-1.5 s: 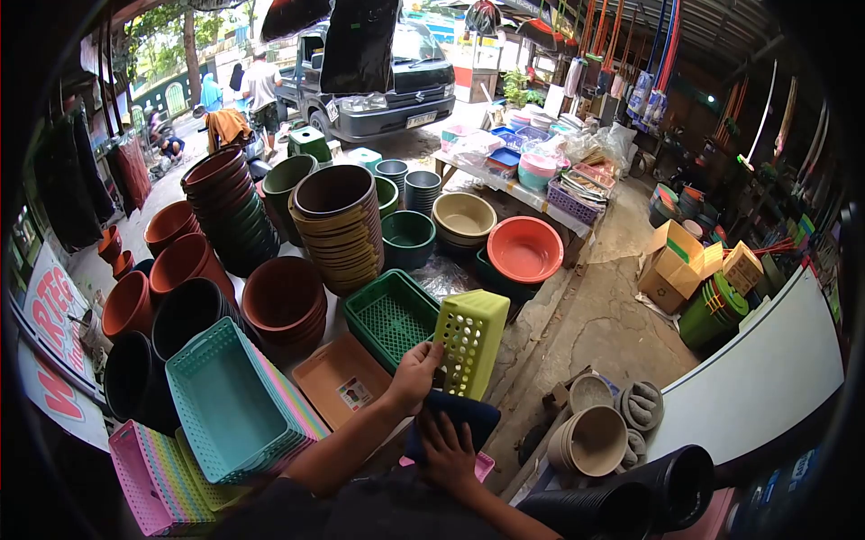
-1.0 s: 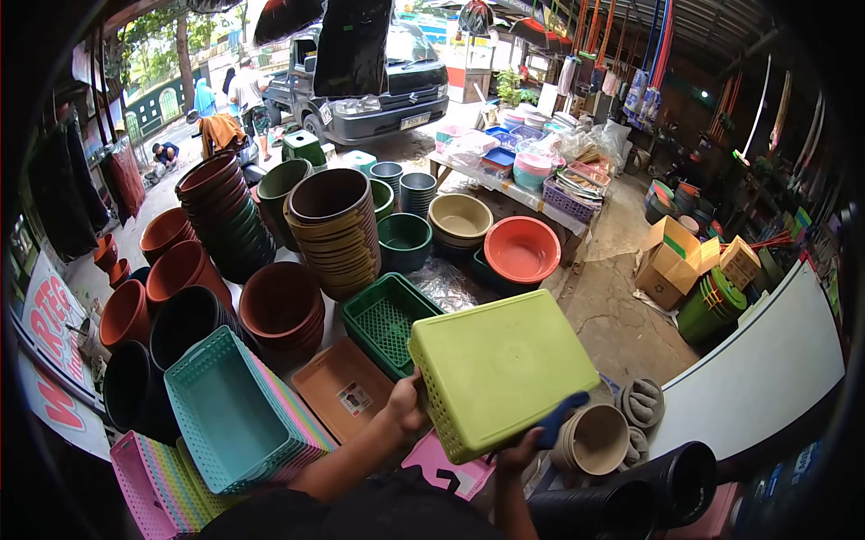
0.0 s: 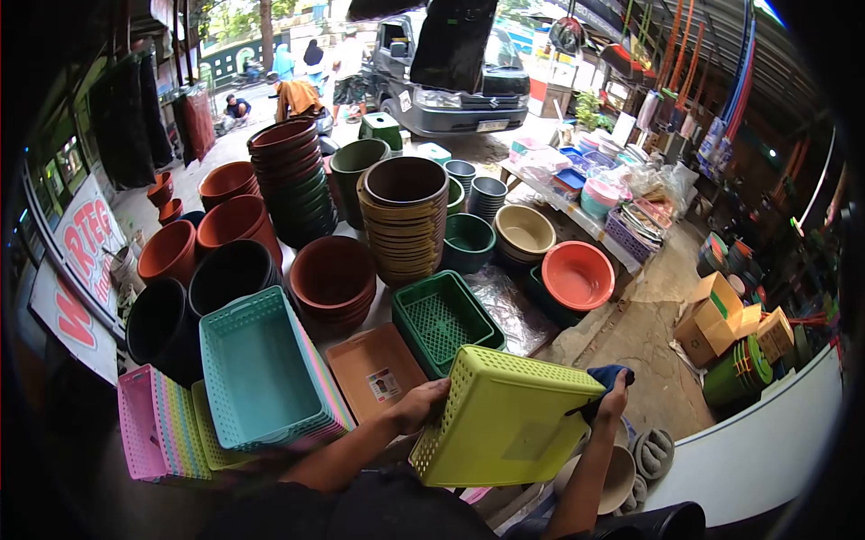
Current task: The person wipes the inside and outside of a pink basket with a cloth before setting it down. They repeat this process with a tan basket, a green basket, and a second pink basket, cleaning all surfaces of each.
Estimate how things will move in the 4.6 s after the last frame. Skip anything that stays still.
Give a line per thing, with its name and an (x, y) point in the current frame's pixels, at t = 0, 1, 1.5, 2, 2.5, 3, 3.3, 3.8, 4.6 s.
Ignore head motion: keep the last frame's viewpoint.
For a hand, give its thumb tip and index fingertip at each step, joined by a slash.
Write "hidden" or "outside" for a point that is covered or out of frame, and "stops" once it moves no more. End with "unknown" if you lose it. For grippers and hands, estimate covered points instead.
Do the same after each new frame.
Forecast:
lime green plastic basket: (506, 418) (519, 389) (500, 405) (432, 386) (381, 368) (382, 377) stops
dark blue cloth: (607, 383) (485, 419) (600, 420) (499, 437) (498, 435) (502, 459) (478, 447) stops
left hand: (445, 378)/(466, 384) (452, 364)/(474, 364) (430, 369)/(450, 370) (458, 440)/(451, 423) (420, 406)/(423, 397) (416, 416)/(419, 408) (418, 414)/(419, 409) (419, 417)/(429, 403) (420, 416)/(429, 404)
right hand: (625, 371)/(608, 368) (448, 462)/(458, 420) (604, 427)/(596, 427) (494, 443)/(502, 426) (520, 442)/(509, 438) (523, 465)/(515, 462) (497, 449)/(489, 451) (487, 441)/(477, 444) (493, 442)/(482, 445)

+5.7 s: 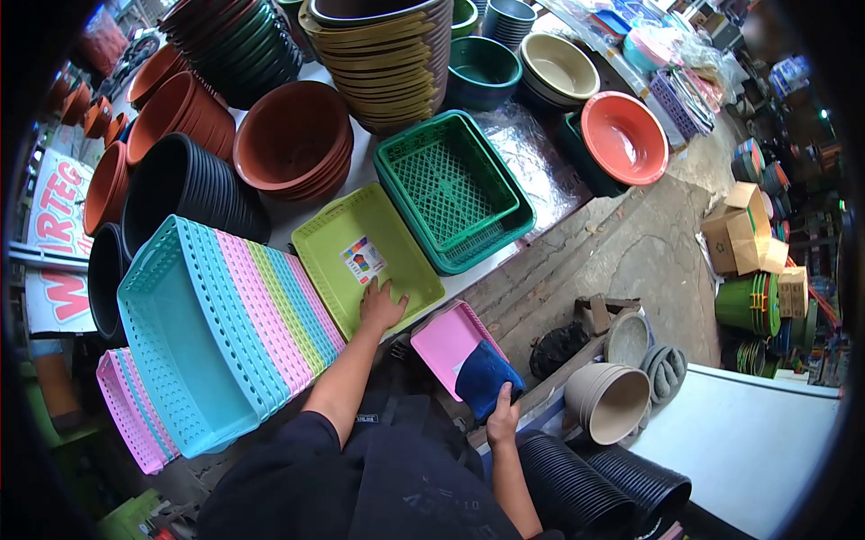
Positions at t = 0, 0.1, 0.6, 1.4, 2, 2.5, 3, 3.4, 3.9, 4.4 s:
dark blue cloth: (488, 379) (492, 383) (495, 388) (488, 400) (467, 393) (468, 388) (468, 393) (478, 404) (539, 399) (549, 402)
pink plastic basket: (454, 347) (454, 347) (454, 347) (454, 347) (457, 352) (452, 353) (451, 361) (456, 372) (515, 371) (553, 384)
printed paper label: (465, 369) (465, 369) (465, 369) (465, 369) (465, 369) (467, 371) (468, 375) (475, 388) (551, 391) (599, 403)
left hand: (406, 298)/(387, 281) (407, 296)/(386, 279) (409, 327)/(403, 313) (424, 333)/(425, 314) (434, 334)/(435, 317) (431, 324)/(428, 320) (431, 328)/(430, 327) (438, 346)/(437, 334) (478, 373)/(484, 337) (496, 404)/(512, 366)
right hand: (509, 384)/(494, 378) (514, 387)/(498, 380) (517, 393)/(503, 385) (512, 403)/(498, 395) (471, 391)/(480, 394) (477, 386)/(481, 389) (478, 391)/(482, 396) (489, 404)/(498, 407) (509, 424)/(552, 400) (544, 424)/(573, 402)

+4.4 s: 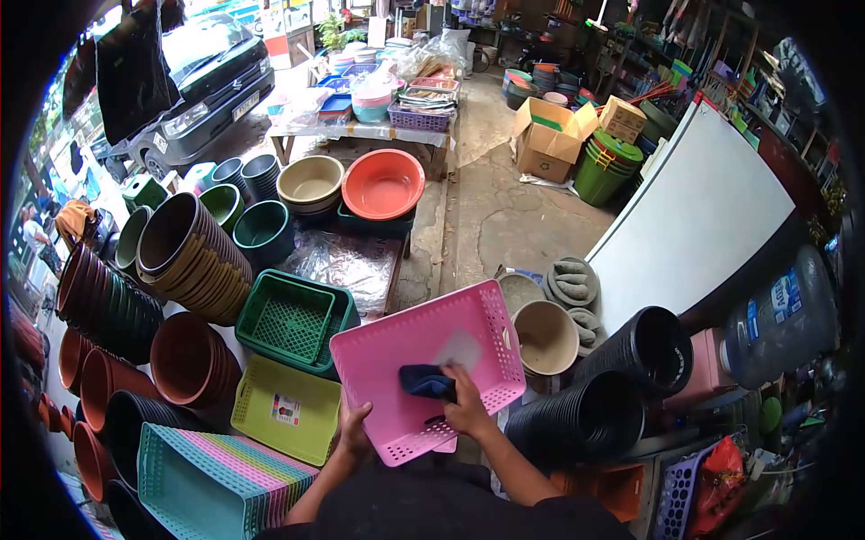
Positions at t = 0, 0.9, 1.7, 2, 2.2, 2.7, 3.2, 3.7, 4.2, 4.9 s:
dark blue cloth: (426, 382) (472, 382) (456, 406) (457, 403) (456, 408) (456, 400) (442, 387) (408, 414) (374, 418) (311, 413)
pink plastic basket: (428, 371) (427, 380) (435, 371) (444, 375) (446, 384) (446, 380) (435, 379) (397, 387) (354, 392) (371, 438)
printed paper label: (459, 351) (441, 375) (428, 370) (431, 369) (430, 374) (431, 369) (419, 387) (398, 418) (355, 424) (289, 416)
left hand: (365, 405)/(367, 380) (367, 411)/(371, 384) (372, 404)/(377, 378) (376, 417)/(387, 387) (377, 421)/(382, 384) (378, 414)/(385, 379) (374, 413)/(371, 376) (354, 426)/(334, 391) (324, 436)/(305, 410) (362, 463)/(346, 453)
right hand: (441, 398)/(444, 367) (464, 372)/(479, 351) (466, 404)/(443, 369) (468, 404)/(448, 355) (466, 409)/(449, 359) (461, 404)/(453, 351) (441, 387)/(443, 352) (411, 418)/(402, 394) (371, 417)/(362, 403) (292, 409)/(295, 398)

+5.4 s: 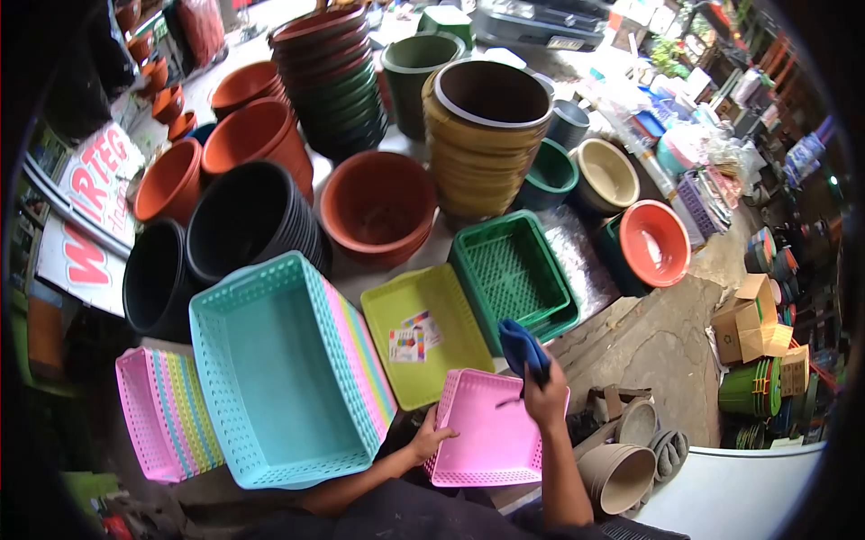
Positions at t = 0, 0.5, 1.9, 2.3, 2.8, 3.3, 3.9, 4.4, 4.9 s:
dark blue cloth: (523, 351) (547, 436) (618, 422) (651, 429) (616, 434) (630, 427) (636, 451) (537, 478) (590, 458)
pink plastic basket: (493, 428) (583, 450) (611, 485) (609, 488) (592, 499) (616, 482) (621, 448) (624, 445) (623, 475)
left hand: (455, 433)/(446, 404) (524, 452)/(524, 404) (567, 488)/(576, 415) (561, 508)/(570, 426) (546, 523)/(566, 457) (558, 498)/(570, 419) (551, 466)/(568, 394) (564, 469)/(568, 400) (555, 483)/(577, 421)
right hand: (524, 370)/(535, 343) (517, 464)/(543, 419) (578, 436)/(606, 406) (632, 433)/(660, 415) (626, 420)/(626, 413) (587, 447)/(629, 415) (604, 478)/(626, 448) (520, 495)/(519, 479) (569, 476)/(610, 436)

